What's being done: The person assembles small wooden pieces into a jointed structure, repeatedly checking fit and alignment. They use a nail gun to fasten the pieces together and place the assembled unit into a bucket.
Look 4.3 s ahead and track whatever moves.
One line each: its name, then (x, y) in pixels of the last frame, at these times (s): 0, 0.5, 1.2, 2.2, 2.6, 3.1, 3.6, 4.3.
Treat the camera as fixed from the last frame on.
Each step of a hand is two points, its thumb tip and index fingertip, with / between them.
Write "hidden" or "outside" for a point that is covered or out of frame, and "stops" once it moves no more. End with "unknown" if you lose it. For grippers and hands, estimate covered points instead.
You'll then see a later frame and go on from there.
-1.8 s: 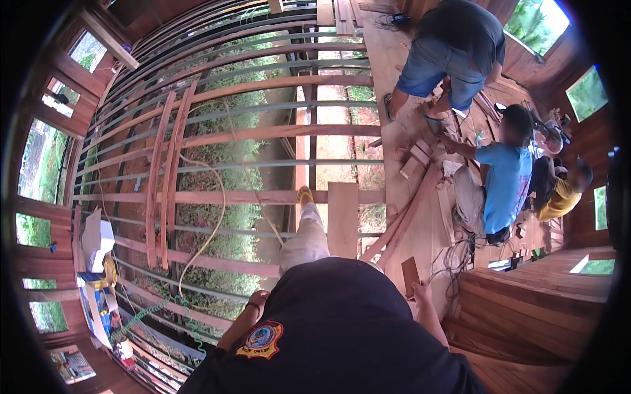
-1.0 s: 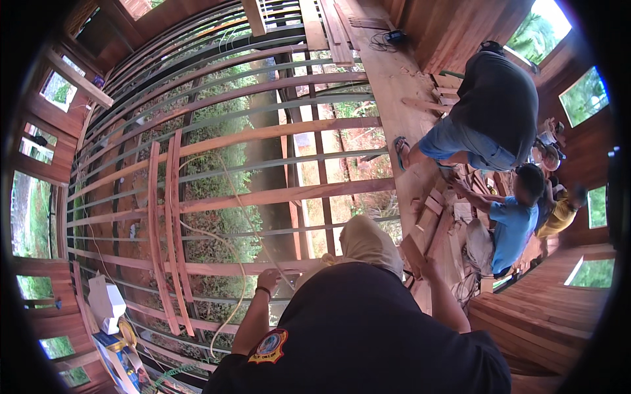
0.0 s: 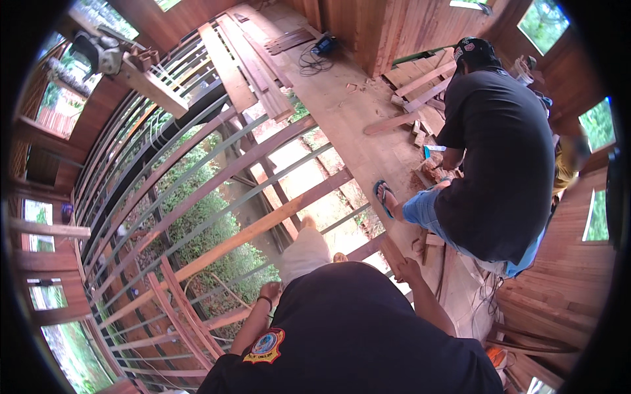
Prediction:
flat dark wooden slat: (393, 256) (383, 208) (386, 129) (366, 42) (353, 51) (343, 51) (342, 47) (382, 35)
wooden block with drilled holes: hidden (397, 101) (397, 101) (397, 101) (397, 101) (397, 101) (394, 100) (402, 33)
left hand: (278, 287)/(276, 287) (248, 175)/(250, 178) (323, 76)/(323, 80) (369, 40)/(366, 44) (356, 51)/(350, 53) (346, 52)/(343, 55) (345, 47)/(341, 52) (383, 34)/(385, 39)
right hand: (398, 263)/(397, 263) (384, 214)/(385, 217) (381, 132)/(384, 140) (368, 57)/(364, 61) (362, 84)/(358, 89) (379, 99)/(379, 107) (390, 102)/(387, 106) (388, 37)/(403, 48)

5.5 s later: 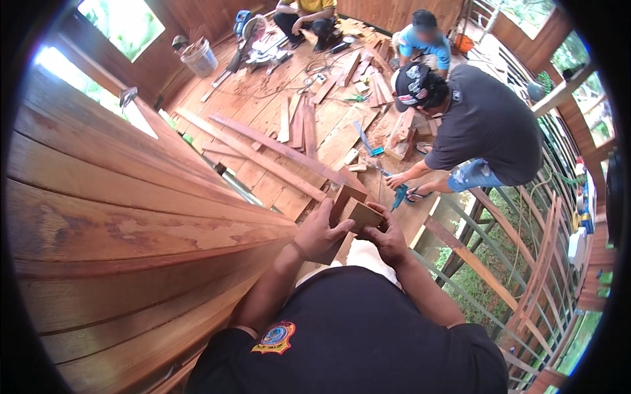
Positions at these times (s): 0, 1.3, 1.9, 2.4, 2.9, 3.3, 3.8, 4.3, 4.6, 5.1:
flat dark wooden slat: (342, 209) (451, 263) (420, 282) (411, 285) (422, 296) (422, 298) (419, 298) (417, 299) (421, 301) (417, 299)
wooden block with drilled holes: (362, 217) (464, 282) (474, 302) (472, 307) (477, 306) (475, 304) (473, 303) (474, 306) (475, 310) (470, 306)
left hand: (349, 224)/(337, 205) (443, 275)/(462, 263) (448, 285)/(446, 281) (444, 286)/(443, 284) (459, 302)/(452, 296) (460, 303)/(453, 295) (461, 299)/(449, 292) (459, 299)/(448, 292) (456, 302)/(450, 293) (452, 298)/(450, 292)
right hand: (364, 227)/(368, 205) (463, 282)/(461, 269) (448, 297)/(485, 294) (451, 301)/(480, 292) (447, 304)/(482, 294) (447, 304)/(479, 292) (446, 305)/(476, 292) (447, 305)/(477, 294) (455, 307)/(480, 295) (455, 309)/(473, 291)

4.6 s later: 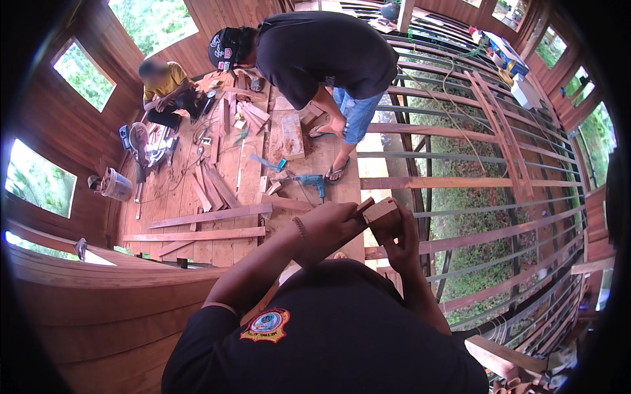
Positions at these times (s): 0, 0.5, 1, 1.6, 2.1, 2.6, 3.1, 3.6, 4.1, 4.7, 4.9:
flat dark wooden slat: (323, 248) (320, 250) (315, 251) (312, 252) (311, 253) (311, 255) (311, 254) (312, 253) (312, 252) (295, 256) (291, 257)
wooden block with drilled holes: (384, 218) (381, 218) (373, 216) (371, 219) (371, 218) (370, 218) (357, 235) (352, 239) (354, 218) (327, 244) (308, 242)
left hand: (360, 226)/(354, 223) (355, 226)/(355, 221) (348, 223)/(351, 217) (355, 224)/(354, 219) (356, 220)/(352, 222) (352, 220)/(348, 225) (341, 232)/(343, 226) (335, 242)/(335, 227) (341, 226)/(340, 215) (325, 259)/(314, 233) (307, 257)/(294, 236)
right hand: (376, 230)/(393, 201) (382, 232)/(386, 204) (371, 236)/(381, 203) (384, 230)/(372, 209) (384, 226)/(369, 207) (381, 225)/(370, 207) (355, 255)/(365, 216) (349, 258)/(356, 222) (357, 234)/(358, 204) (329, 259)/(326, 226) (317, 257)/(308, 227)

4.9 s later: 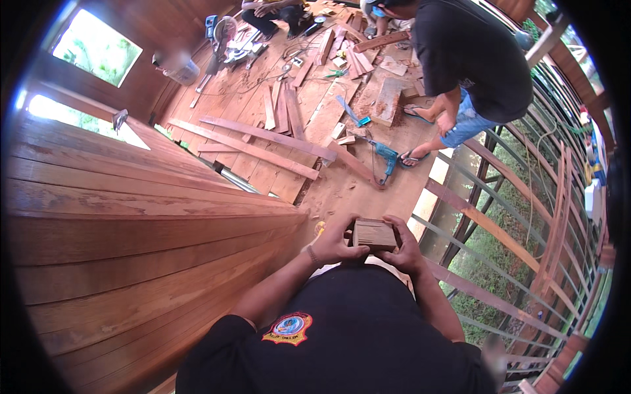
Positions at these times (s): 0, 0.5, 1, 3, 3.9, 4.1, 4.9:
flat dark wooden slat: (349, 239) (322, 238) (336, 258) (339, 207) (385, 233) (387, 260) hidden
wooden block with drilled holes: (375, 234) (304, 215) (318, 251) (323, 194) (402, 204) (411, 215) (380, 216)
plain wooden block: hidden hidden hidden (349, 196) (396, 223) (404, 240) (381, 236)
left hand: (366, 250)/(363, 219) (301, 216)/(305, 213) (306, 251)/(319, 250) (317, 195)/(322, 196) (399, 204)/(400, 209) (408, 212)/(408, 218) (375, 215)/(376, 218)
right hand: (375, 255)/(382, 219) (349, 204)/(351, 199) (339, 169)/(341, 171) (350, 206)/(355, 185) (379, 231)/(412, 225) (392, 250)/(419, 237) (371, 247)/(397, 224)

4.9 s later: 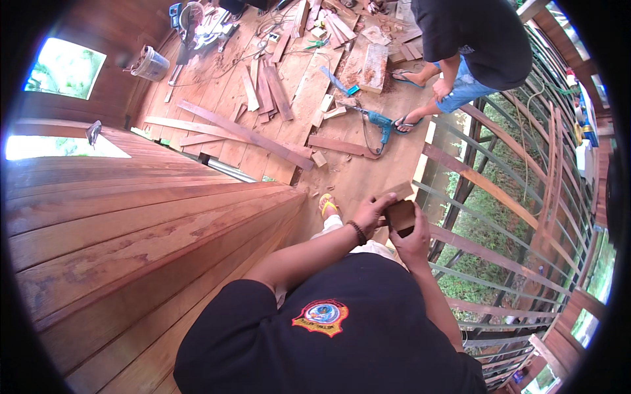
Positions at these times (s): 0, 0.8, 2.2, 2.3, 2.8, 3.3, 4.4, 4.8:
wooden block with drilled holes: (394, 194) (396, 176) (408, 219) (408, 219) (413, 216) (426, 224) (430, 217) (440, 221)
plain wooden block: (400, 216) (402, 201) (435, 218) (436, 218) (438, 218) (444, 226) (452, 235) (449, 239)
left hand: (391, 194)/(389, 196) (392, 177)/(394, 176) (420, 223)/(427, 208) (419, 222)/(426, 208) (423, 218)/(432, 194) (431, 227)/(443, 192) (427, 234)/(434, 205) (436, 239)/(454, 207)
right hand: (391, 228)/(415, 202) (389, 215)/(418, 189) (427, 231)/(440, 211) (426, 233)/(440, 212) (428, 232)/(440, 212) (432, 238)/(448, 219) (443, 246)/(460, 234) (438, 244)/(457, 233)

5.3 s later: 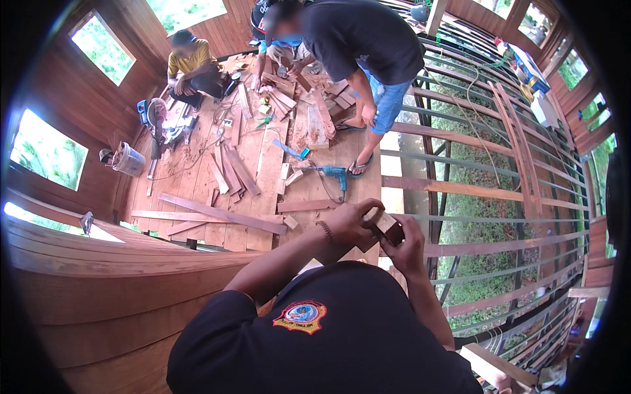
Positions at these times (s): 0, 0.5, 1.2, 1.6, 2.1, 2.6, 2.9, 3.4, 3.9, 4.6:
flat dark wooden slat: (345, 241) (352, 236) (356, 244) (343, 223) (314, 208) (293, 197) (284, 192) (286, 187) (289, 161) hidden
wooden block with drilled holes: (372, 217) (359, 174) (368, 182) (352, 200) (352, 200) (316, 181) (304, 171) (308, 171) (315, 148) (315, 132)
plain wooden block: (389, 228) (357, 200) (366, 207) (372, 199) (361, 209) (327, 184) (320, 165) (325, 166) (332, 144) (327, 138)
left hand: (372, 236)/(376, 210) (358, 200)/(357, 174) (365, 208)/(369, 185) (357, 212)/(364, 180) (347, 205)/(358, 188) (319, 186)/(317, 169) (308, 172)/(310, 152) (312, 171)/(315, 151) (321, 145)/(323, 128) (318, 136)/(317, 125)
right hand: (382, 235)/(393, 215) (385, 224)/(394, 202) (370, 221)/(385, 194) (393, 229)/(401, 207) (390, 220)/(388, 212) (383, 275)/(382, 275) (370, 245)/(370, 245) (359, 223)/(359, 222) (382, 297)/(382, 297) (416, 244)/(414, 247)

